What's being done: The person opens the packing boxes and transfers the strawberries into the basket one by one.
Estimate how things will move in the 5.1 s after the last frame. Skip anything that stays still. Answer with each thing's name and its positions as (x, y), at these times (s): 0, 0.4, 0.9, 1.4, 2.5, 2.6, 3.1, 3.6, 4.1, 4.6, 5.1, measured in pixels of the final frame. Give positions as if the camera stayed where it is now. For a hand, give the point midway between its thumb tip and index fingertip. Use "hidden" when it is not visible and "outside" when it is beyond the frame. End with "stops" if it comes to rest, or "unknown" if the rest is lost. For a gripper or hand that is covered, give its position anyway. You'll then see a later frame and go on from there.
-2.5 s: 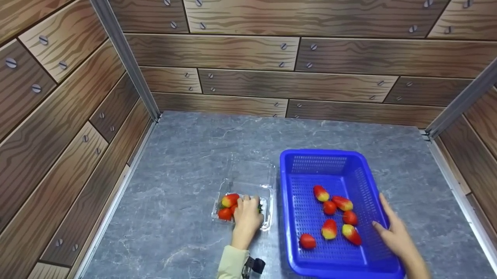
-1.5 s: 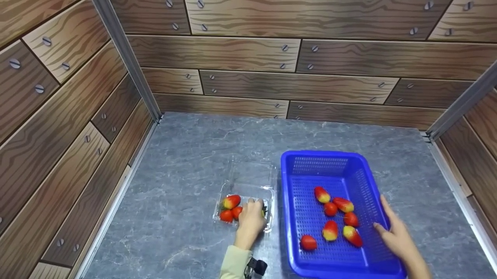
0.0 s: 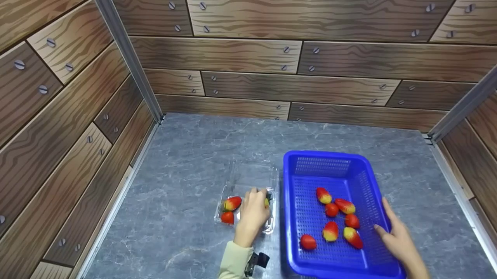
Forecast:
large red-yellow strawberry: (266, 201) (279, 195) (312, 194) hidden hidden hidden hidden (302, 204) (304, 206) stops
left hand: (273, 205) (286, 196) (315, 200) (329, 209) (331, 204) (332, 204) (329, 208) (330, 200) (333, 199) (320, 196) (293, 192)

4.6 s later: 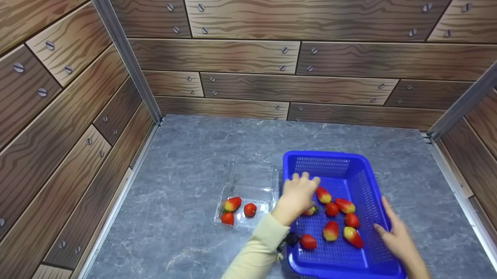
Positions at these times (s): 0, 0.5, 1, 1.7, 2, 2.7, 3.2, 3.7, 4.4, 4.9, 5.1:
left hand: (320, 196) (293, 192) (267, 203) (262, 211) (262, 213) (262, 213) (264, 210) (273, 201) (303, 195) (313, 193) (315, 190)

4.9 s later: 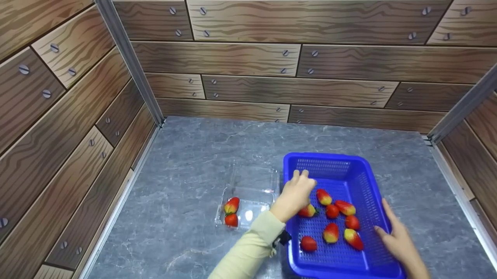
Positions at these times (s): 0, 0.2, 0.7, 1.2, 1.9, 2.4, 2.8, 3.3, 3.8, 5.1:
left hand: (314, 195) (315, 191) (316, 190) (316, 194) (316, 194) (319, 192) (318, 187) (315, 173) (296, 174) (247, 204)

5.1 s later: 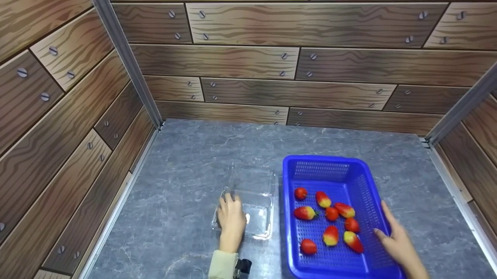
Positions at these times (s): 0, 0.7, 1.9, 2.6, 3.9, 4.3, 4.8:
large red-yellow strawberry: hidden hidden (236, 193) (257, 180) hidden hidden hidden
left hand: (247, 207) (249, 212) (251, 201) (271, 190) (343, 238) (349, 256) (337, 264)

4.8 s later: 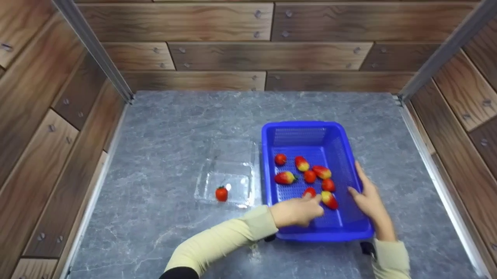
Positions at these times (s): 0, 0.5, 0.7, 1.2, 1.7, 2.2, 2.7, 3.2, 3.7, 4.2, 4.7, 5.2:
left hand: (314, 220) (315, 217) (317, 218) (320, 223) (323, 217) (325, 202) (303, 176) (252, 173) (235, 183) (233, 193) (234, 191) (234, 185)

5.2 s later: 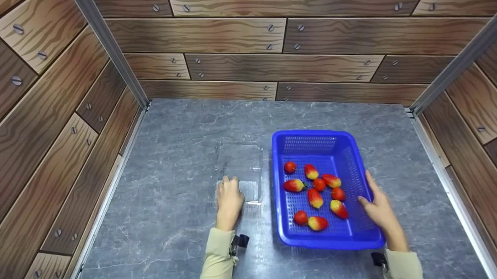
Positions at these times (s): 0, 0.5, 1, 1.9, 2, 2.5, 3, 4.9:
left hand: (244, 191) (250, 177) (259, 163) (307, 154) (311, 157) (321, 179) (324, 199) unknown

